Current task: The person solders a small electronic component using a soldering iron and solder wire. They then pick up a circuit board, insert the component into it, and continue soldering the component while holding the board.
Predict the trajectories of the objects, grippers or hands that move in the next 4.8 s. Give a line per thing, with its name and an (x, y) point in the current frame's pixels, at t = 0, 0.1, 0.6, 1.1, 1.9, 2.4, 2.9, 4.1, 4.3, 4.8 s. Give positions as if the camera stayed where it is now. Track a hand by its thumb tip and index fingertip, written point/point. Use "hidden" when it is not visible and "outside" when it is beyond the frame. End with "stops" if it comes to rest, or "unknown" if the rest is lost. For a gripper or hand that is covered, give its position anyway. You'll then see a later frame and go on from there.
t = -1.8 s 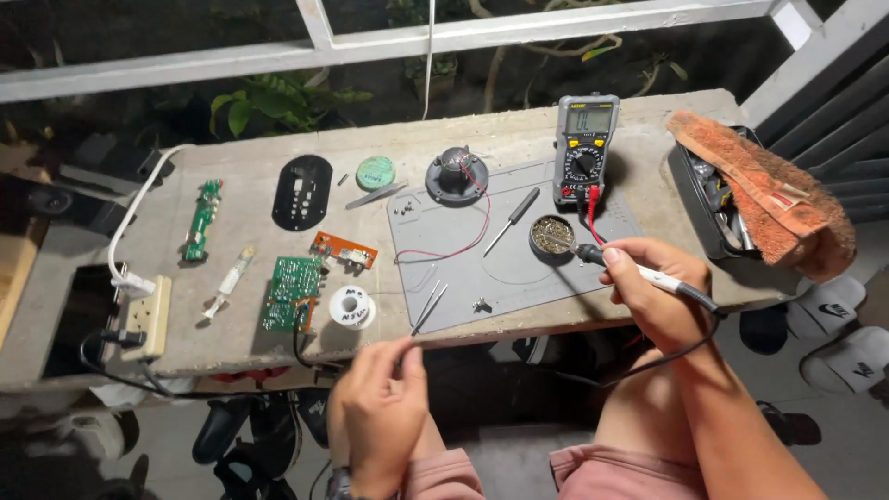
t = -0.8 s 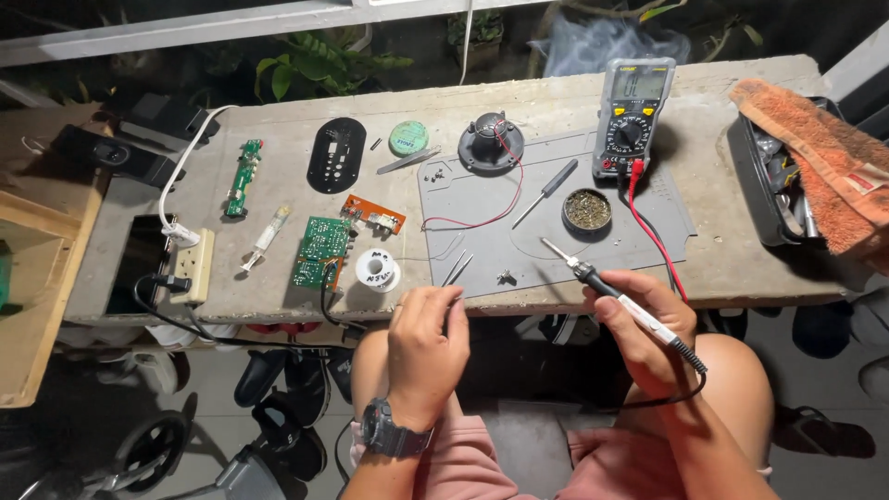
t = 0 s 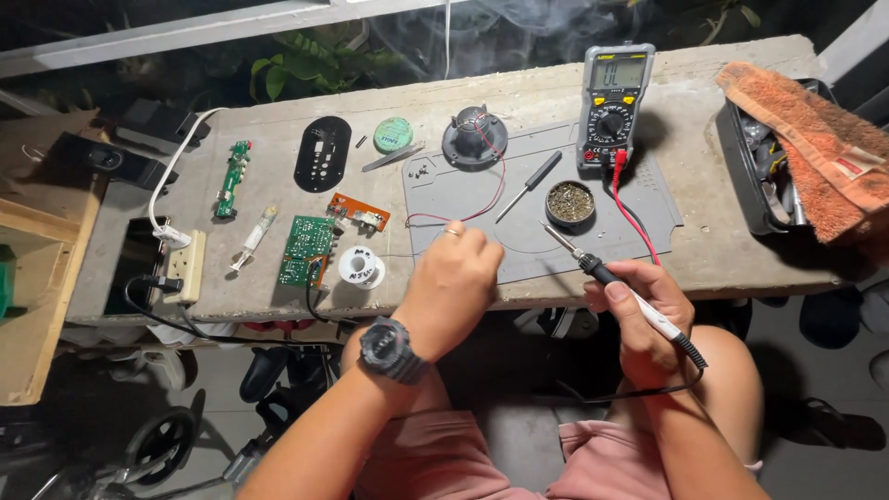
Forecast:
white and black soldering iron: (625, 294) (624, 293) (595, 305) (588, 317) (580, 323) (584, 324) (562, 327) (589, 315) (593, 315) (596, 319)
left hand: (486, 257)/(487, 262) (484, 245)/(484, 245) (475, 257)/(482, 251) (483, 272)/(488, 266) (489, 272)/(492, 267) (488, 274)/(490, 272) (483, 270)/(485, 271) (468, 264)/(476, 260) (478, 265)/(483, 263) (476, 261)/(482, 258)
right hand: (613, 280)/(613, 266) (616, 282)/(615, 267) (579, 300)/(586, 273) (570, 311)/(572, 292) (562, 317)/(563, 297) (564, 314)/(566, 296) (545, 323)/(549, 301) (577, 309)/(576, 292) (582, 312)/(580, 291) (583, 316)/(579, 295)

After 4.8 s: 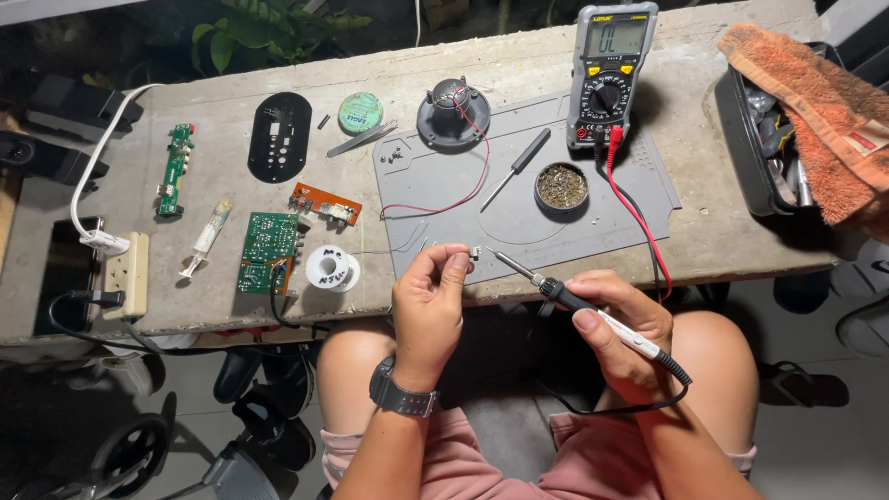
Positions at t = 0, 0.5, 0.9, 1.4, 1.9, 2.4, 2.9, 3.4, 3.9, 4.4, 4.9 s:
white and black soldering iron: (593, 314) (592, 314) (609, 304) (604, 309) (600, 312) (600, 305) (611, 299) (601, 304) (599, 303) (639, 311) (599, 324)
right hand: (579, 312)/(574, 289) (576, 312)/(571, 291) (600, 300)/(589, 287) (591, 305)/(582, 291) (584, 306)/(577, 291) (581, 299)/(580, 284) (602, 294)/(591, 279) (587, 301)/(576, 285) (581, 299)/(575, 285) (619, 308)/(612, 283) (567, 315)/(569, 300)

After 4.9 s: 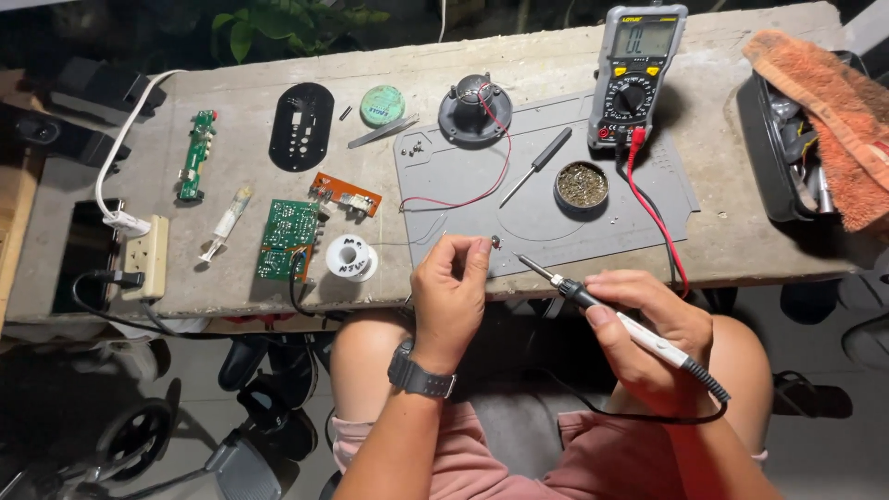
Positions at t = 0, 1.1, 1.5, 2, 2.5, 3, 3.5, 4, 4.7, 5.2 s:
white and black soldering iron: (620, 319) (613, 315) (611, 314) (619, 316) (630, 299) (621, 300) (619, 298) (618, 294) (629, 294) (626, 293)
right hand: (588, 310)/(590, 295) (582, 305)/(583, 294) (581, 306)/(582, 292) (586, 307)/(587, 293) (605, 291)/(599, 280) (597, 291)/(592, 281) (595, 288)/(590, 277) (593, 284)/(589, 272) (603, 282)/(596, 273) (600, 283)/(595, 272)

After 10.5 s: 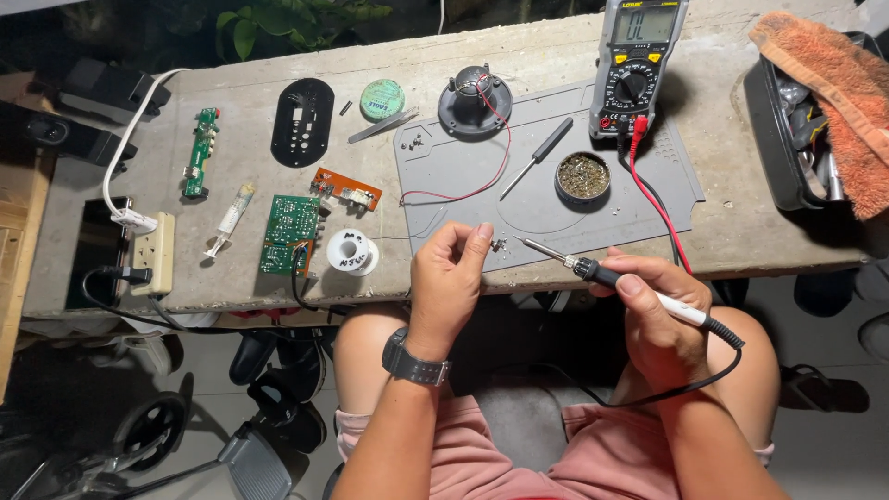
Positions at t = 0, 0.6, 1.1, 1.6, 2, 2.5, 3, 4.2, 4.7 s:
white and black soldering iron: (636, 289) (641, 292) (638, 291) (621, 302) (613, 303) (609, 304) (608, 305) (607, 303) (618, 299)
small black electronic component: (497, 244) hidden hidden (492, 262) (497, 260) stops
left hand: (483, 225)/(486, 247) (491, 247)/(484, 262) (499, 255)/(482, 267) (491, 269)/(484, 259) stops
right hand: (624, 279)/(614, 262) (628, 280)/(619, 265) (621, 277)/(614, 264) (595, 291)/(592, 281) (583, 297)/(582, 283) (579, 297)/(578, 284) (578, 296)/(578, 283) (578, 296)/(578, 283) (588, 288)/(587, 277)

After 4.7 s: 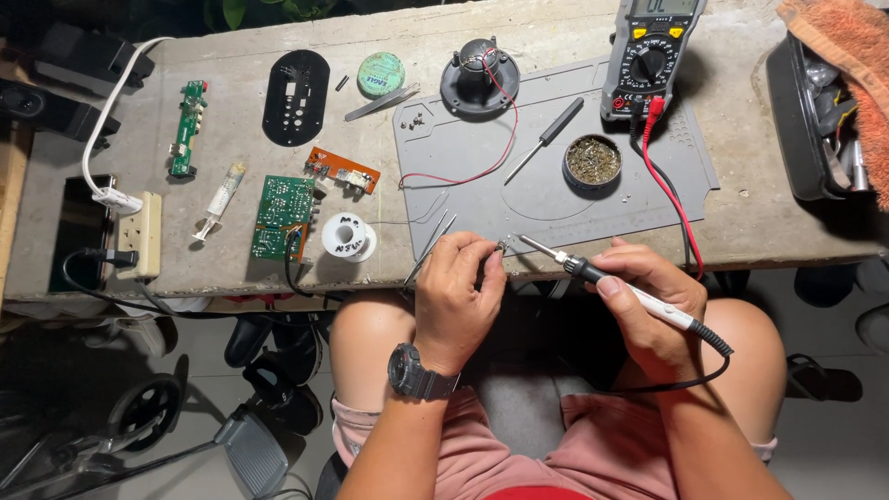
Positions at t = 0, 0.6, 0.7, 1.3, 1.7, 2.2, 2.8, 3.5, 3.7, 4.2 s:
white and black soldering iron: (626, 290) (620, 292) (620, 292) (618, 292) (635, 288) (637, 291) (636, 291) (635, 287) (624, 268) (499, 216)
small black electronic component: (503, 246) (507, 243) (507, 244) (507, 244) (507, 244) (503, 248) (503, 249) (497, 250) (462, 260) (371, 288)
left hand: (495, 252)/(492, 247) (499, 251)/(498, 246) (499, 252)/(498, 247) (499, 252)/(498, 247) (501, 255)/(503, 249) (493, 260)/(496, 252) (493, 258)/(494, 252) (486, 260)/(486, 255) (452, 271)/(451, 266) (365, 300)/(365, 297)
right hand: (596, 279)/(595, 267) (592, 285)/(593, 272) (590, 284)/(593, 272) (591, 282)/(591, 270) (608, 274)/(607, 262) (608, 278)/(607, 267) (607, 278)/(606, 268) (611, 277)/(611, 265) (601, 264)/(606, 244) (475, 198)/(483, 175)

